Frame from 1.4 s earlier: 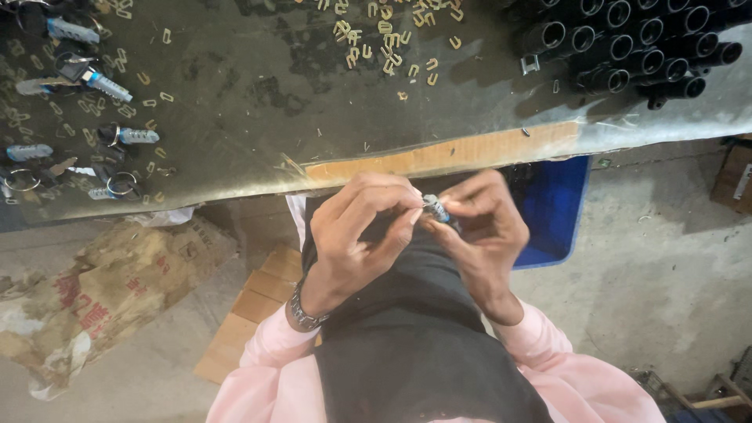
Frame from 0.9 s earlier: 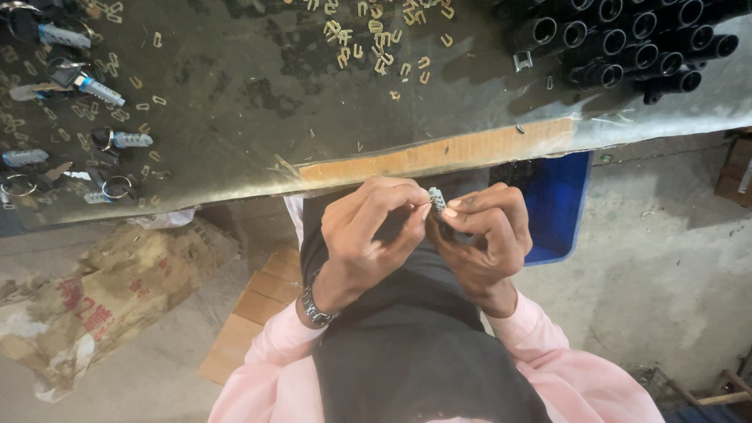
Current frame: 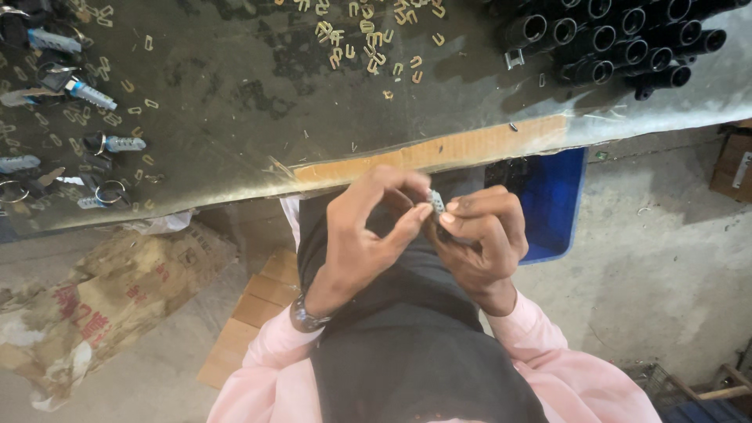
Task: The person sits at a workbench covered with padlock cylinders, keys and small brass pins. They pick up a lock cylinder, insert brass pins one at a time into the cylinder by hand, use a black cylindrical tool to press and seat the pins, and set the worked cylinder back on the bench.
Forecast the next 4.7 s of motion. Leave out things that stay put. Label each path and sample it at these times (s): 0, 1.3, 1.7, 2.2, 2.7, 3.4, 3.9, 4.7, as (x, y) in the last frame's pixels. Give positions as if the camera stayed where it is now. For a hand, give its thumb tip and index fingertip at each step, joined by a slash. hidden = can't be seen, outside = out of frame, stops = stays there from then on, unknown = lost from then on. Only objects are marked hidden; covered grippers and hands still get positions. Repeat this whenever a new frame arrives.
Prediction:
lock cylinder with keys: (436, 202) (418, 218) (414, 224) (431, 230) hidden hidden hidden hidden
lock cylinder with keys: hidden hidden hidden hidden hidden hidden (207, 76) (474, 193)
black cylindrical housing: (590, 72) (528, 187) (470, 231) (458, 231) (449, 241) (509, 225) hidden hidden
left hand: (422, 208)/(420, 184) (402, 224)/(425, 216) (408, 231)/(413, 225) (413, 234)/(408, 223) (432, 249)/(437, 245) (64, 78)/(47, 35) (200, 92)/(204, 76) (420, 138)/(410, 75)
right hand: (419, 206)/(451, 222) (521, 199)/(539, 172) (500, 231)/(474, 211) (482, 213)/(473, 212) (459, 211)/(457, 229) (480, 216)/(487, 195) (382, 242)/(380, 217) (462, 200)/(450, 196)

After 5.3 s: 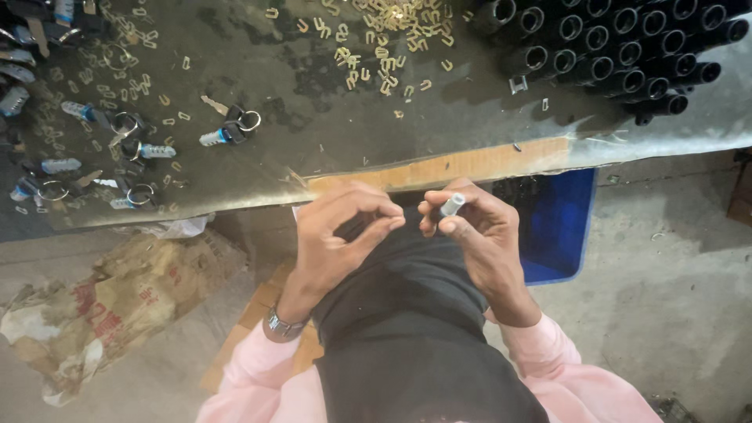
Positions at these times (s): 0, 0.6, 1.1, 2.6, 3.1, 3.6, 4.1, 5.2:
lock cylinder with keys: (451, 206) (431, 204) (423, 211) (405, 215) (404, 211) (400, 217) (398, 218) (457, 251)
black cylindrical housing: (556, 65) (556, 65) (556, 65) (566, 64) (523, 200) (464, 207) (459, 216) (478, 246)
U-shaped brass pin: (399, 217) (410, 206) (413, 205) hidden hidden hidden hidden hidden
left hand: (398, 220)/(394, 207) (398, 210)/(395, 199) (409, 215)/(402, 205) (402, 224)/(415, 197) (396, 221)/(403, 224) (383, 220)/(396, 220) (383, 223)/(391, 222) (421, 272)/(428, 235)
right hand: (441, 221)/(433, 198) (438, 217)/(432, 204) (426, 226)/(434, 215) (547, 83)/(575, 54) (503, 208)/(547, 180) (449, 217)/(444, 191) (461, 227)/(456, 198) (471, 231)/(475, 238)

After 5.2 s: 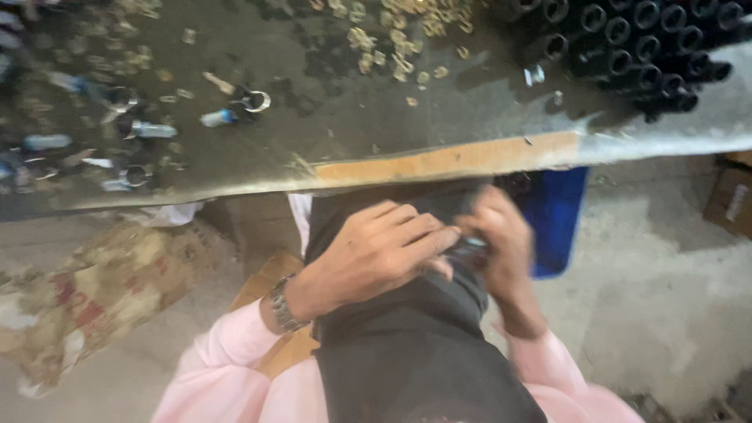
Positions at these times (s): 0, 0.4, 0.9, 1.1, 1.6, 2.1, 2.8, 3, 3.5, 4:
lock cylinder with keys: (219, 118) (228, 124) (486, 202) (496, 199) (456, 195) (446, 203) (446, 211) (447, 217) (428, 173) (423, 190)
black cylindrical housing: (546, 51) (546, 51) (546, 51) (546, 51) (546, 51) (546, 51) (546, 51) (546, 51) (553, 48) (496, 191)
U-shaped brass pin: (441, 72) (441, 72) (441, 72) (433, 110) (413, 202) (440, 198) hidden hidden hidden hidden
left hand: (432, 263)/(441, 226) (241, 135)/(221, 118) (449, 160)/(431, 93) (460, 170)/(452, 94) (400, 204)/(402, 187) (428, 203)/(430, 188) (438, 212)/(444, 186) (443, 226)/(444, 205) (412, 192)/(433, 166) (405, 202)/(417, 210)
right hand: (478, 224)/(480, 231) (561, 203)/(574, 201) (449, 191)/(448, 190) (504, 204)/(476, 204) (458, 213)/(454, 192) (452, 220)/(456, 205) (443, 228)/(457, 213) (463, 212)/(477, 198) (528, 60)/(572, 42) (502, 203)/(492, 179)

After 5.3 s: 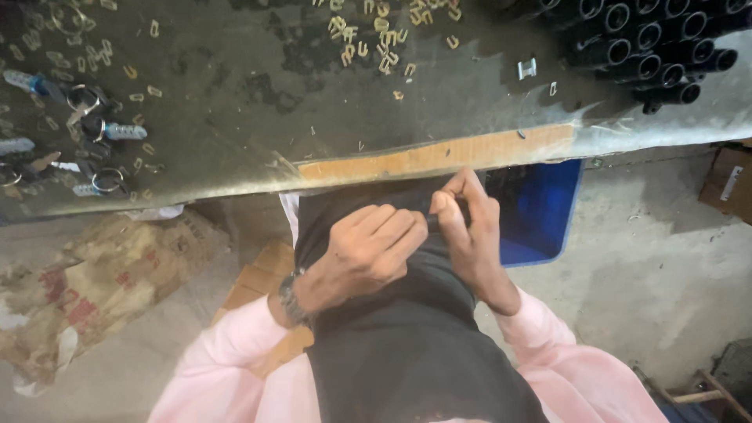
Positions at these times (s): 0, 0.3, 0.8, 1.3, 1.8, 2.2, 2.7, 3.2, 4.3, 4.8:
lock cylinder with keys: hidden (418, 223) (452, 231) hidden hidden hidden hidden hidden hidden hidden
lock cylinder with keys: (122, 132) (122, 132) (122, 132) (131, 123) (441, 193) (446, 198) (423, 195) (409, 191) (410, 193) (416, 213)
black cylindrical housing: (459, 214) (453, 221) (484, 233) hidden hidden hidden hidden hidden hidden hidden
U-shaped brass pin: (410, 71) (410, 71) (410, 71) (410, 71) (405, 65) (405, 120) (405, 185) (397, 179) (400, 191) hidden
left hand: (405, 233)/(418, 219) (410, 236)/(416, 219) (400, 235)/(401, 213) (140, 123)/(127, 114) (416, 147)/(401, 61) (375, 195)/(375, 187) (386, 191)/(392, 181) (375, 184)/(377, 173) (388, 194)/(382, 185) (407, 220)/(406, 189)
right hand: (442, 195)/(446, 205) (442, 195)/(449, 205) (505, 203)/(497, 215) (476, 198)/(483, 183) (427, 193)/(415, 187) (437, 211)/(440, 179) (416, 212)/(430, 187) (406, 209)/(418, 188) (408, 211)/(420, 192) (409, 234)/(431, 210)

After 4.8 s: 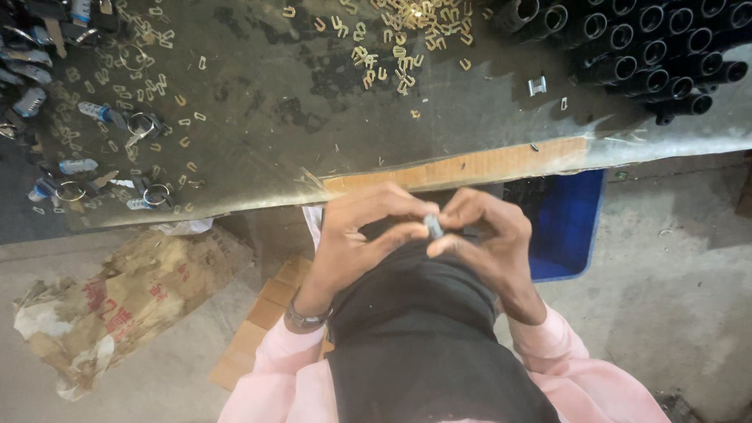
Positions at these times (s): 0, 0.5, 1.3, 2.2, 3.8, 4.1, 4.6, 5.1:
lock cylinder with keys: (432, 227) (413, 234) (398, 214) (423, 211) hidden hidden hidden hidden
lock cylinder with keys: hidden hidden hidden hidden hidden (289, 95) (337, 140) (477, 202)
black cylindrical housing: (518, 13) (518, 13) (481, 189) (459, 207) hidden hidden hidden hidden
bunch of lock cylinders with keys: hidden hidden hidden hidden (177, 66) (231, 92) stops
left hand: (424, 233)/(423, 203) (422, 241)/(418, 222) (385, 222)/(399, 217) (408, 214)/(411, 212) (116, 71)/(125, 0) (205, 117)/(217, 64) (341, 152)/(328, 142) (435, 160)/(416, 91)
right hand: (426, 247)/(448, 224) (523, 57)/(577, 17) (472, 211)/(487, 172) (482, 197)/(482, 189) (515, 207)/(515, 190) (484, 230)/(482, 207) (405, 220)/(430, 172) (482, 205)/(455, 201)

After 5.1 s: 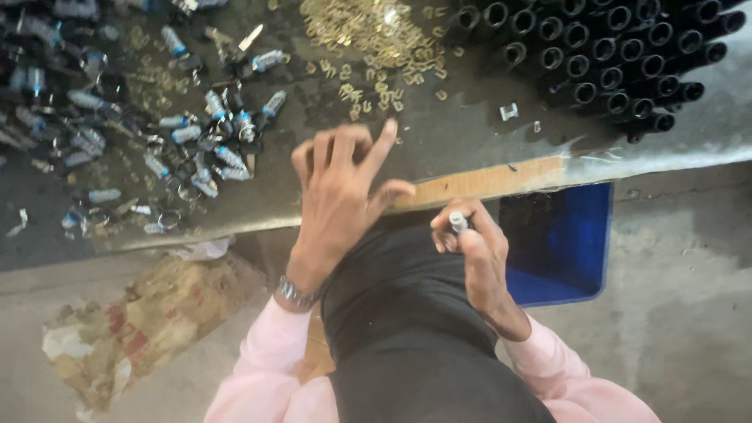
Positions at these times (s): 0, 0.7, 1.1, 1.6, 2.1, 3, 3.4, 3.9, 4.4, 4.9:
lock cylinder with keys: (458, 223) (435, 234) (457, 235) (508, 224) (455, 197) (384, 179) (381, 195) (385, 186) (409, 222) (447, 235)
black cylindrical housing: (463, 24) (463, 24) (463, 24) (463, 24) (463, 24) (463, 24) (463, 24) (503, 66) (482, 224) (478, 241)
left hand: (415, 185)/(393, 123) (415, 243)/(411, 235) (442, 242)/(442, 238) (501, 226)/(509, 220) (445, 196)/(444, 190) (370, 179)/(361, 145) (383, 208)/(381, 186) (384, 198)/(396, 168) (404, 235)/(411, 221) (434, 237)/(437, 233)
right hand: (462, 226)/(438, 223) (431, 247)/(439, 232) (476, 238)/(441, 230) (512, 233)/(514, 230) (461, 209)/(466, 210) (394, 195)/(409, 193) (472, 142)/(495, 127) (497, 87)/(524, 65) (505, 229)/(480, 208) (512, 233)/(493, 221)

